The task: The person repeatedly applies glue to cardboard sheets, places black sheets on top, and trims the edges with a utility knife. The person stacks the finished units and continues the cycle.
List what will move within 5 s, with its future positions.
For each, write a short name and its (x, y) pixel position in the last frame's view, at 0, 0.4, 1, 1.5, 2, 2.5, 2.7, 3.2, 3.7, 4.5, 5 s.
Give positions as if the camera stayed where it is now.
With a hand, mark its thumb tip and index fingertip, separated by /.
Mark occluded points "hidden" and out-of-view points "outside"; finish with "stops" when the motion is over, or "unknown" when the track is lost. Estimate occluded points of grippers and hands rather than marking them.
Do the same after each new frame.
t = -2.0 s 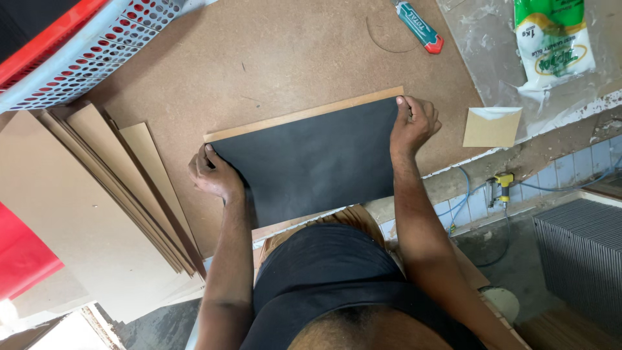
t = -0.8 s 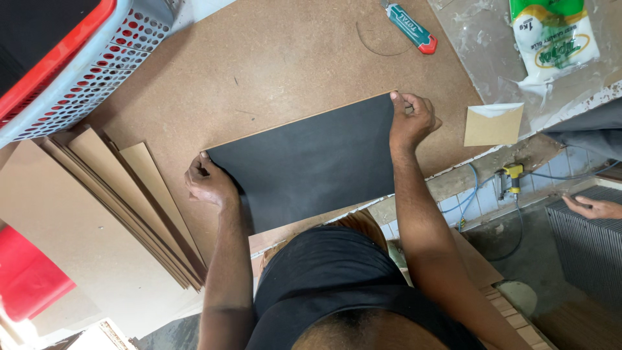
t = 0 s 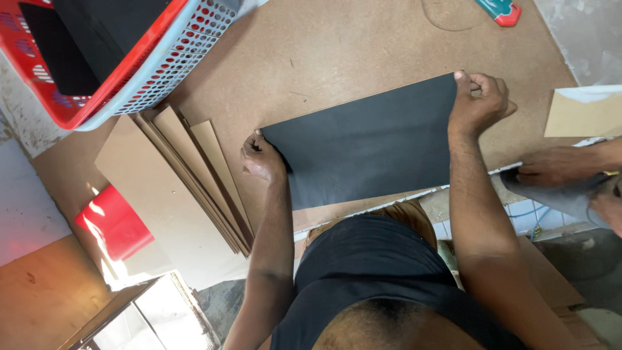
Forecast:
black sheet: (363, 144) (365, 139) (388, 135) (389, 142) (371, 139) (380, 149) stops
left hand: (257, 132)/(260, 139) (261, 127)/(262, 136) (279, 125)/(270, 130) (285, 177)/(283, 174) (276, 180)/(274, 174) (324, 145)/(306, 127) (328, 144)/(310, 125) (372, 148)/(347, 122) (317, 147)/(285, 120) (322, 147)/(292, 122) (431, 178)/(414, 140)
right hand: (458, 76)/(466, 82) (464, 73)/(474, 79) (483, 114)/(510, 106) (479, 167)/(496, 164) (474, 160)/(477, 154) (319, 174)/(338, 127) (329, 164)/(348, 116) (413, 124)/(461, 89) (417, 128)/(464, 94) (464, 157)/(516, 136) (423, 144)/(462, 114)

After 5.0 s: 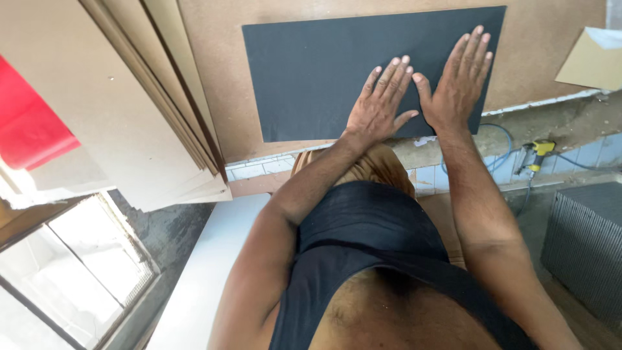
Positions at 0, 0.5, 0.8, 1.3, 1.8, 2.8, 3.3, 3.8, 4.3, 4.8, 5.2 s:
black sheet: (364, 74) (364, 74) (364, 74) (364, 74) (364, 74) (284, 40) hidden hidden hidden hidden hidden
brown cardboard sheet: hidden hidden hidden hidden hidden hidden (326, 34) (340, 49) stops
teal and red utility knife: hidden hidden hidden hidden hidden outside outside outside outside outside (501, 110)
left hand: (419, 112)/(407, 64) (285, 103)/(245, 74) (334, 85)/(317, 47) (331, 81)/(300, 35) (291, 122)/(255, 91) (277, 102)/(253, 91) (346, 103)/(376, 60) (426, 61)/outside (428, 51)/outside (431, 52)/outside (435, 48)/outside
right hand: (416, 70)/(468, 35) (407, 64)/(459, 30) (318, 81)/(343, 29) (415, 51)/(470, 7) (420, 52)/(476, 11) (457, 61)/(457, 58) outside outside outside (463, 3)/outside (486, 113)/(493, 90)

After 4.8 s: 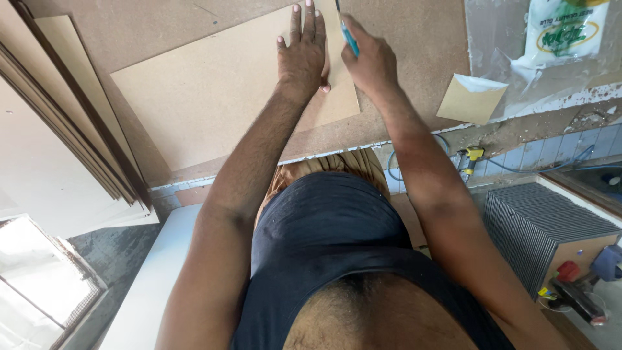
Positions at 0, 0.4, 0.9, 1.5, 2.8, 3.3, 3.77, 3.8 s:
brown cardboard sheet: (241, 89) (241, 89) (263, 116) (194, 101) (230, 105) stops
teal and red utility knife: (350, 39) (386, 150) (427, 142) (411, 131) hidden hidden (343, 129) (346, 128)
left hand: (328, 90)/(314, 12) (331, 87)/(309, 9) (247, 98)/(223, 84) (155, 127)/(141, 123) (215, 97)/(196, 52) (248, 94)/(193, 54) unknown
right hand: (349, 48)/(349, 17) (379, 148)/(382, 127) (414, 137)/(427, 115) (402, 127)/(408, 101) unknown

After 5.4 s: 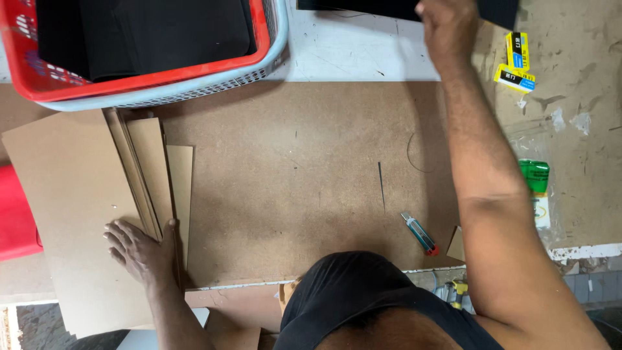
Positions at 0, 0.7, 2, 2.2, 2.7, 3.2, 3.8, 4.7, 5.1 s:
teal and red utility knife: (420, 233) (407, 193) (422, 124) (422, 124) (422, 124) hidden hidden hidden hidden
brown cardboard sheet: (78, 214) (66, 189) (385, 208) (385, 208) (385, 208) (385, 208) (377, 209) (353, 202) (314, 182)
small cardboard glue spreader: (456, 244) (456, 244) (531, 250) (555, 245) (539, 235) (511, 258) (367, 253) (346, 267) (395, 263)
left hand: (176, 221)/(113, 222) (68, 281)/(70, 272) (345, 243)/(336, 211) (358, 249)/(348, 213) (350, 249)/(345, 226) (327, 233)/(325, 219) (293, 210)/(295, 179) (290, 212)/(282, 180) (295, 235)/(279, 242)
right hand: (431, 6)/(423, 10) (407, 206)/(417, 195) (515, 244)/(514, 243) (545, 243)/(540, 235) (504, 231)/(501, 222) (485, 253)/(478, 242) (354, 254)/(350, 240) (349, 265)/(345, 255) (387, 262)/(385, 255)

